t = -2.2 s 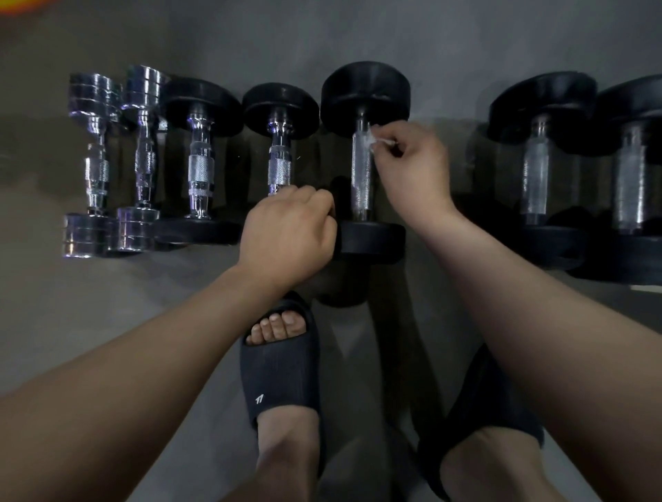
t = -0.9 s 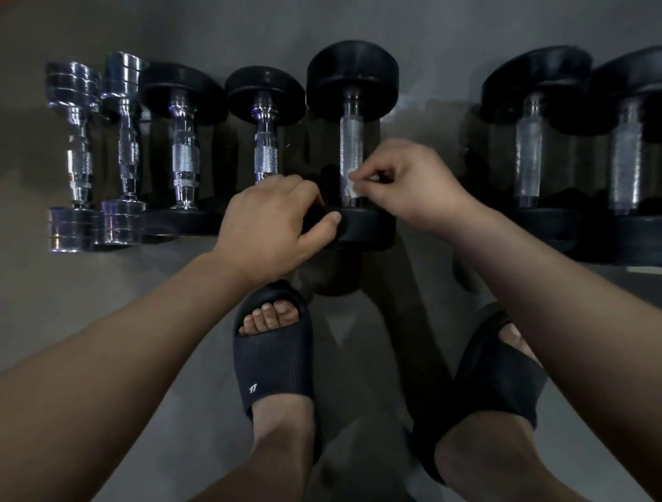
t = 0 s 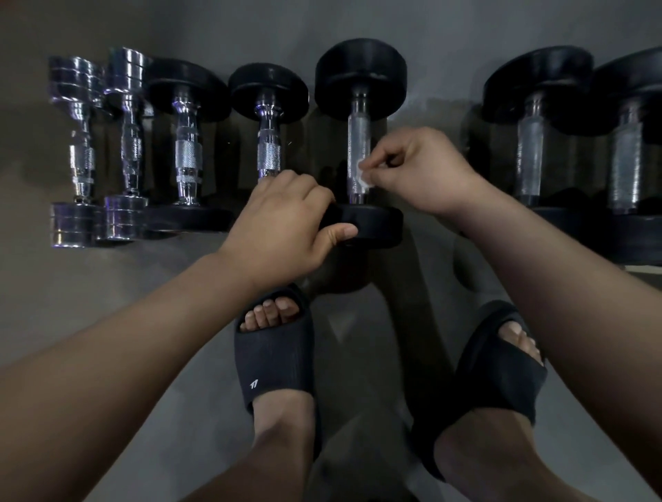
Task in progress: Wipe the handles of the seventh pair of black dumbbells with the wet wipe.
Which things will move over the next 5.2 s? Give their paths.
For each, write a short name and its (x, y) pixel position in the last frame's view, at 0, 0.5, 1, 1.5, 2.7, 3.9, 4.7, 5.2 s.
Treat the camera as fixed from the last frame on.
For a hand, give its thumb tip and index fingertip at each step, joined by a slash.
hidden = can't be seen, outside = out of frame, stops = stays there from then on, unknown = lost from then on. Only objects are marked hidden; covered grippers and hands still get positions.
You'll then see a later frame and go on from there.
black dumbbell with steel handle: (359, 151) (369, 150) (371, 150) (375, 151) (381, 152) (402, 154) (407, 153) (413, 154)
white wet wipe: (365, 174) (372, 183) (373, 185) (379, 136) (383, 133) (404, 138) (410, 151) (416, 132)
left hand: (351, 225)/(321, 207) (360, 233)/(346, 196) (364, 232)/(347, 196) (375, 233)/(356, 195) (375, 239)/(370, 198) (394, 238)/(399, 206) (395, 236)/(404, 212) (392, 239)/(411, 222)
right hand: (363, 178)/(363, 171) (372, 181)/(370, 174) (370, 182)/(370, 174) (380, 133)/(376, 122) (396, 129)/(380, 124) (415, 140)/(402, 135) (414, 146)/(402, 142) (424, 129)/(412, 126)

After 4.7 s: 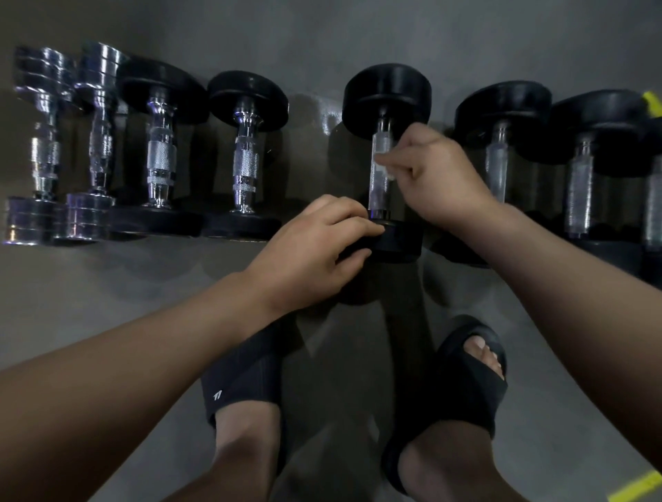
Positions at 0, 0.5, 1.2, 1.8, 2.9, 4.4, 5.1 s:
black dumbbell with steel handle: (381, 170) (387, 171) (394, 180) (396, 195) (413, 180) (418, 179) (419, 175)
white wet wipe: (384, 168) (390, 150) (388, 210) (397, 202) (417, 162) (413, 160) (412, 201)
left hand: (366, 250)/(375, 226) (362, 252)/(382, 236) (356, 278)/(385, 242) (363, 284)/(384, 247) (383, 263)/(400, 232) (373, 262)/(402, 230) (384, 262)/(400, 212)
right hand: (388, 163)/(376, 159) (397, 148)/(387, 144) (396, 211)/(386, 205) (403, 200)/(394, 192) (426, 161)/(412, 154) (421, 157)/(408, 150) (416, 191)/(401, 193)

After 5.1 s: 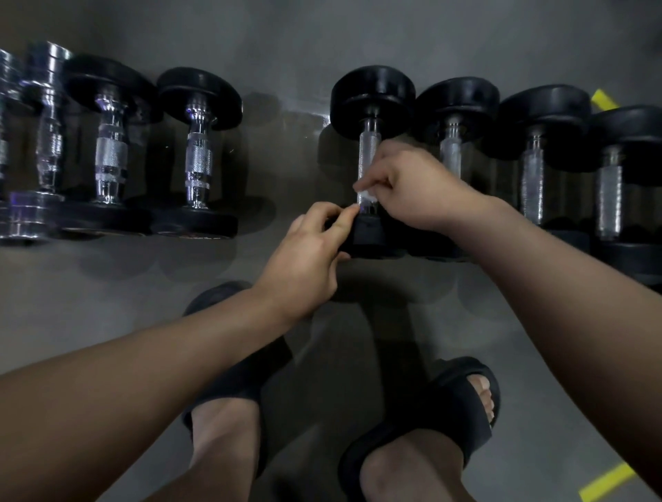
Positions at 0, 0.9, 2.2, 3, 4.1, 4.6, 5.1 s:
white wet wipe: (365, 195) (382, 176) (366, 197) (369, 133) (382, 150) (373, 160) (366, 158)
left hand: (339, 256)/(352, 205) (333, 254)/(343, 221) (349, 260)/(346, 215) (353, 256)/(350, 212) (340, 256)/(344, 220) (348, 255)/(355, 212) (352, 256)/(346, 213)
right hand: (367, 184)/(354, 187) (387, 169)/(374, 161) (374, 187)/(359, 185) (378, 131)/(369, 124) (391, 149)/(380, 143) (381, 161)/(371, 153) (374, 151)/(366, 148)

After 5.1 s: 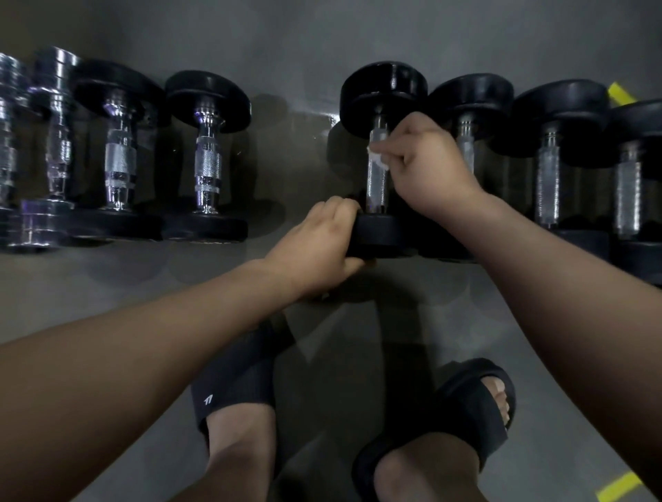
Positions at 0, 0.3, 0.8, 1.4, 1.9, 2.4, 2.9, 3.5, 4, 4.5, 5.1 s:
white wet wipe: (378, 158) (378, 183) (384, 193) (397, 165) (386, 167) (378, 201) (382, 180) (385, 164) (373, 161) (375, 129) (375, 173)
left hand: (365, 259)/(358, 215) (362, 261)/(356, 212) (364, 261)/(356, 217) (358, 256)/(357, 223) (353, 252)/(365, 213) (372, 265)/(358, 217) (375, 263)/(359, 219) (374, 264)/(358, 221) (374, 261)/(356, 219) (374, 261)/(356, 221) (364, 266)/(353, 218)
right hand: (386, 151)/(377, 148) (383, 175)/(371, 172) (386, 188)/(376, 179) (401, 163)/(391, 150) (386, 163)/(377, 153) (382, 197)/(373, 190) (389, 174)/(374, 171) (404, 157)/(390, 159) (380, 158)/(378, 161) (380, 133)/(377, 124) (387, 171)/(378, 166)

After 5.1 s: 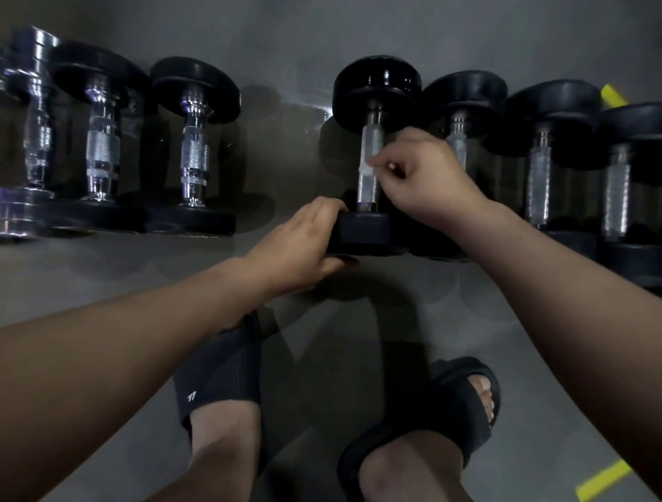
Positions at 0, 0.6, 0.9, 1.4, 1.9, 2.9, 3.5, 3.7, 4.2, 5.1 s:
white wet wipe: (366, 169) (367, 173) (377, 165) (373, 162) (373, 138) (374, 157) (364, 200) (363, 171) (365, 143) (369, 186)
left hand: (353, 263)/(343, 214) (355, 259)/(344, 215) (356, 260)/(345, 216) (351, 257)/(343, 215) (355, 258)/(344, 215) (345, 251)/(355, 210) (360, 260)/(340, 214) (361, 259)/(340, 212) (358, 259)/(348, 209) (347, 250)/(355, 208)
right hand: (378, 168)/(369, 162) (371, 169)/(371, 167) (376, 170)/(382, 150) (387, 164)/(384, 158) (378, 138)/(382, 136) (375, 150)/(382, 152) (366, 198)/(374, 198) (370, 163)/(370, 167) (376, 140)/(376, 146) (377, 188)/(380, 187)

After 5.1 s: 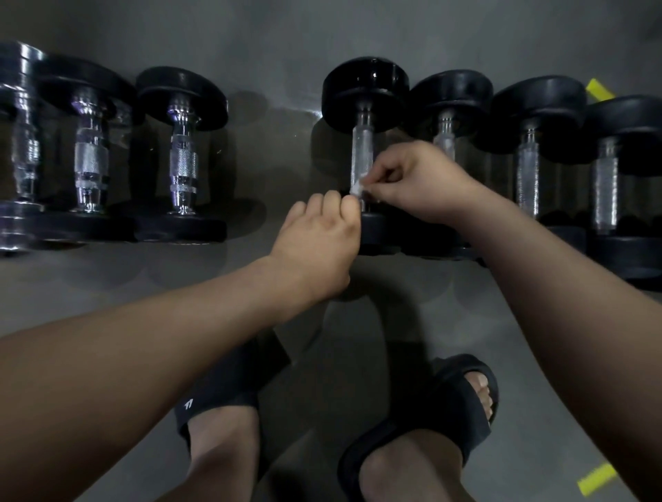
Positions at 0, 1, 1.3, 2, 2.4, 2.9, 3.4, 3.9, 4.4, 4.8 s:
white wet wipe: (358, 187) (364, 121) (354, 187) (348, 166) (359, 182) (373, 148) (370, 192) (369, 173) (359, 173) (332, 177)
left hand: (339, 252)/(345, 210) (336, 251)/(343, 216) (339, 251)/(345, 209) (320, 245)/(322, 210) (304, 230)/(315, 219) (323, 224)/(316, 223) (328, 219)/(316, 221) (328, 222)/(317, 224) (339, 187)/(331, 180) (293, 174)/(299, 177)
right hand: (365, 189)/(368, 189) (376, 117)/(375, 119) (360, 177)/(355, 180) (349, 159)/(350, 162) (359, 179)/(362, 175) (377, 142)/(376, 146) (378, 204)/(377, 198) (368, 163)/(380, 164) (360, 174)/(371, 165) (372, 173)/(366, 160)

